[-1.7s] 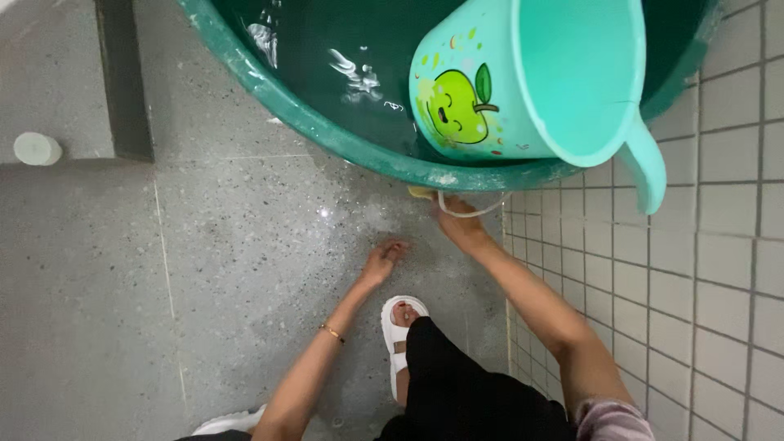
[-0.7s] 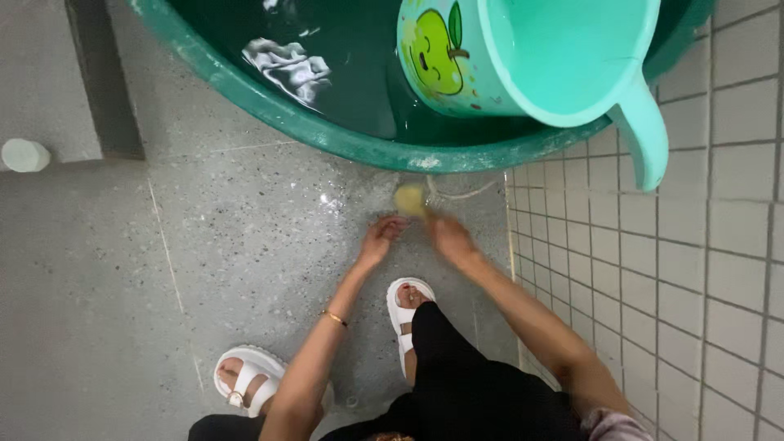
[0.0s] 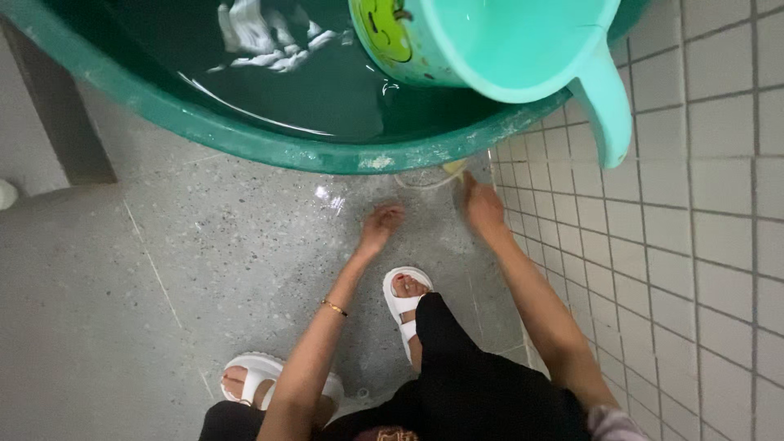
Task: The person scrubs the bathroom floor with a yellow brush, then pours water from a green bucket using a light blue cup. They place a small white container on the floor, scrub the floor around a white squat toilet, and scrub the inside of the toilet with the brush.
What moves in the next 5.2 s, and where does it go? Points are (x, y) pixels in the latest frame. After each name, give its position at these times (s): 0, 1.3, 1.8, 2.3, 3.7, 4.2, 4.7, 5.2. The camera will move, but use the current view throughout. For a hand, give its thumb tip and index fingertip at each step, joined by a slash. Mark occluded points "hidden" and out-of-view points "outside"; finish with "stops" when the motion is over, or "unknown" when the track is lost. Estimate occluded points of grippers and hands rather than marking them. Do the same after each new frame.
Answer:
yellow scrub brush: (463, 175) hidden hidden hidden (279, 127) (325, 154) (328, 178) (411, 155)
left hand: (393, 217)/(401, 211) (407, 221)/(405, 213) (395, 220)/(399, 214) (378, 219)/(386, 213) (324, 234)/(333, 226) (324, 234)/(331, 225) (316, 236)/(321, 227) (313, 239)/(321, 230)
right hand: (469, 196)/(471, 189) (486, 149)/(487, 146) (479, 124)/(480, 123) (438, 147)/(440, 145) (286, 137)/(294, 139) (331, 161)/(335, 158) (335, 182)/(331, 170) (398, 163)/(396, 155)

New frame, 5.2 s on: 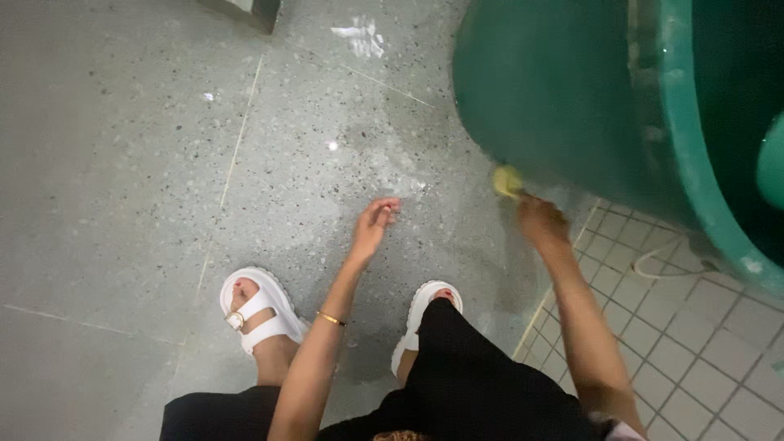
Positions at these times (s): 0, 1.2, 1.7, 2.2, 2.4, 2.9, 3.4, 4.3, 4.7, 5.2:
yellow scrub brush: (522, 197) (491, 236) (524, 239) (514, 259) (482, 282) (469, 246) (437, 200) (344, 220) (328, 212) (323, 213)
light blue cup with apple print: (772, 165) (772, 165) (772, 165) (772, 165) (772, 165) (772, 165) (772, 165) (771, 39) outside (492, 237)
left hand: (387, 206)/(396, 202) (419, 212)/(426, 207) (432, 218)/(438, 213) (433, 231)/(443, 221) (437, 234)/(446, 227) (448, 243)/(436, 257) (440, 209)/(436, 207) (336, 226)/(338, 219) (318, 218)/(324, 208) (329, 219)/(323, 219)
right hand: (508, 196)/(506, 187) (492, 240)/(494, 231) (511, 251)/(516, 243) (508, 268)/(511, 264) (487, 285)/(489, 277) (468, 258)/(465, 251) outside (781, 170)/outside (761, 307)/(737, 296) (554, 392)/(557, 354)

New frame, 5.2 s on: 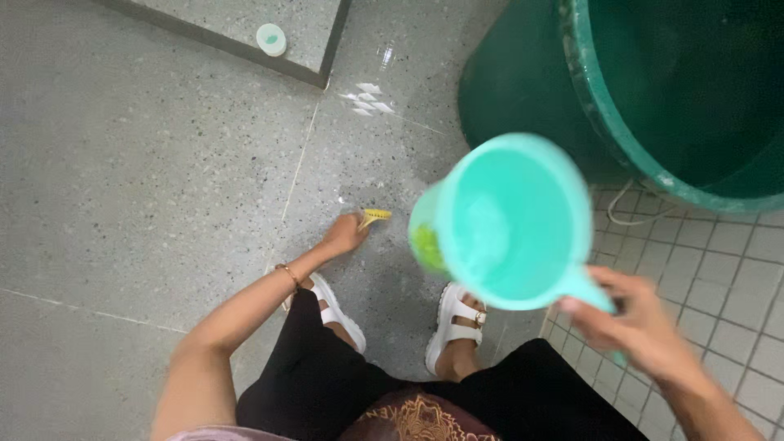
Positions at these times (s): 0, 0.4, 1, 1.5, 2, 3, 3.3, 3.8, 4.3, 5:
yellow scrub brush: (363, 224) (395, 247) (390, 224) (386, 211) (366, 238) (354, 203) (355, 206) (352, 203) (364, 194) (393, 206)
light blue cup with apple print: (505, 223) (430, 287) (459, 235) (429, 224) (402, 172) (419, 309) (415, 266) (420, 202) (438, 4) (692, 51)
left hand: (368, 228)/(362, 230) (409, 238)/(411, 241) (404, 224)/(407, 223) (399, 210)/(395, 210) (393, 213)/(394, 206) (366, 196)/(373, 200) (367, 198)/(374, 201) (363, 192)/(370, 197) (374, 184)/(384, 192) (398, 192)/(416, 207)
right hand: (565, 300)/(565, 284) (458, 299)/(452, 305) (471, 270)/(482, 262) (476, 245)/(485, 251) (445, 201)/(436, 191) (448, 288)/(450, 306) (461, 245)/(450, 263) (452, 220)/(452, 224) (470, 72)/(497, 27) (595, 146)/(609, 128)

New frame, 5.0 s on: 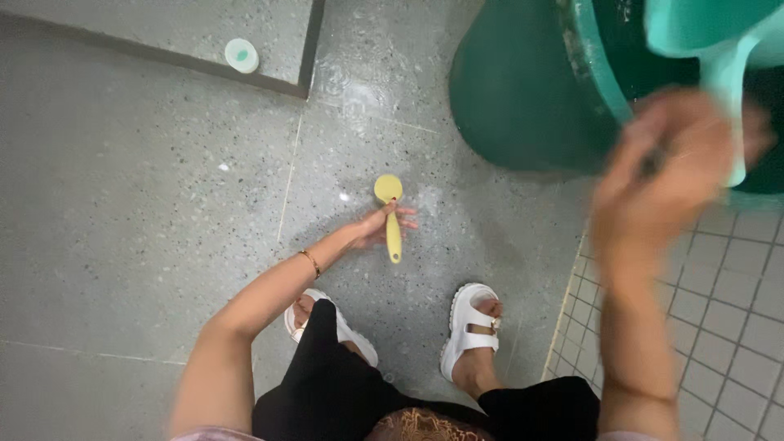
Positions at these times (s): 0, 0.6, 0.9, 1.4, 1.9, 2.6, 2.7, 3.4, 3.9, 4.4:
yellow scrub brush: (391, 214) (431, 209) (432, 209) (431, 217) (444, 167) (399, 175) (420, 164) (449, 150) (454, 173) (453, 154)
light blue cup with apple print: (710, 27) outside stops
left hand: (395, 200)/(416, 212) (404, 232)/(404, 232) (396, 233)/(401, 237) (395, 228)/(402, 230) (387, 222)/(396, 225) (379, 217)/(389, 220) (377, 218)/(387, 219) (373, 217)/(383, 220) (379, 218)/(389, 221) (382, 221)/(390, 224)
right hand: (609, 152)/(624, 131) (440, 217)/(444, 206) (441, 214)/(445, 211) (446, 217)/(450, 208) (439, 186)/(445, 197) (416, 172)/(420, 171) (420, 169)/(423, 168) (435, 168)/(437, 171) (454, 174)/(455, 172) (454, 164)/(457, 170)

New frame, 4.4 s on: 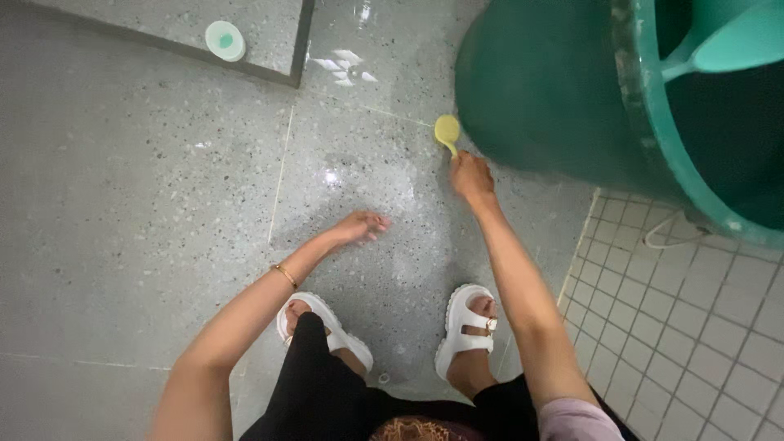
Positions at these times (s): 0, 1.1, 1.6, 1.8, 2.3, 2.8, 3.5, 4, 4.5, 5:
yellow scrub brush: (456, 154) (412, 125) (402, 50) (402, 35) (376, 13) (358, 14) (346, 17) stops
small white round container: (224, 40) (224, 40) (224, 40) (224, 40) (236, 37) outside outside outside outside outside
left hand: (378, 221)/(386, 224) (304, 200)/(309, 192) (236, 180)/(230, 163) (233, 136)/(208, 105) (253, 59)/(223, 13) (244, 17)/outside outside outside outside outside
right hand: (456, 165)/(458, 169) (419, 135)/(424, 134) (398, 55)/(414, 47) (396, 36)/(408, 34) (370, 10)/(380, 13) (361, 46)/(362, 4) outside outside outside outside

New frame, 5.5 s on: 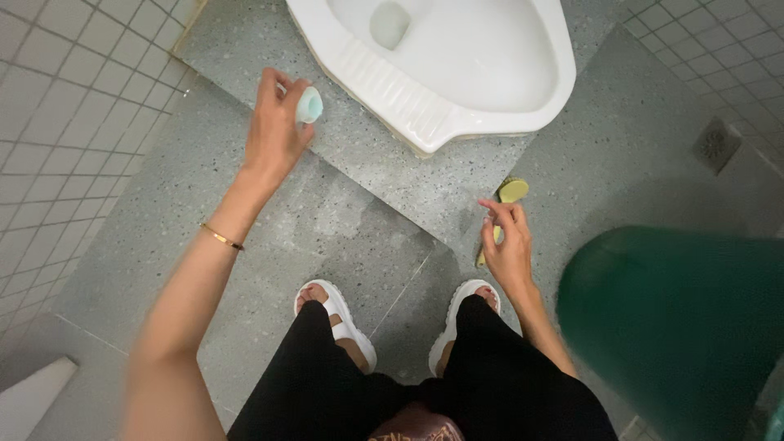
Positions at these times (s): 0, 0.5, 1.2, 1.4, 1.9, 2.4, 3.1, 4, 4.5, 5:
small white round container: (305, 104) (267, 63) outside outside outside outside (463, 15) outside hidden hidden
left hand: (310, 130)/(309, 87) (280, 82)/(261, 45) (408, 9)/outside (452, 3)/outside outside outside (475, 44)/(460, 7) outside unknown
right hand: (487, 222)/(481, 202) (483, 224)/(476, 205) (479, 229)/(474, 208) (483, 230)/(479, 211) (486, 233)/(483, 212) (481, 234)/(478, 214) (492, 228)/(489, 210) (589, 161)/(587, 137) (595, 163)/(594, 148) (592, 169)/(592, 153)

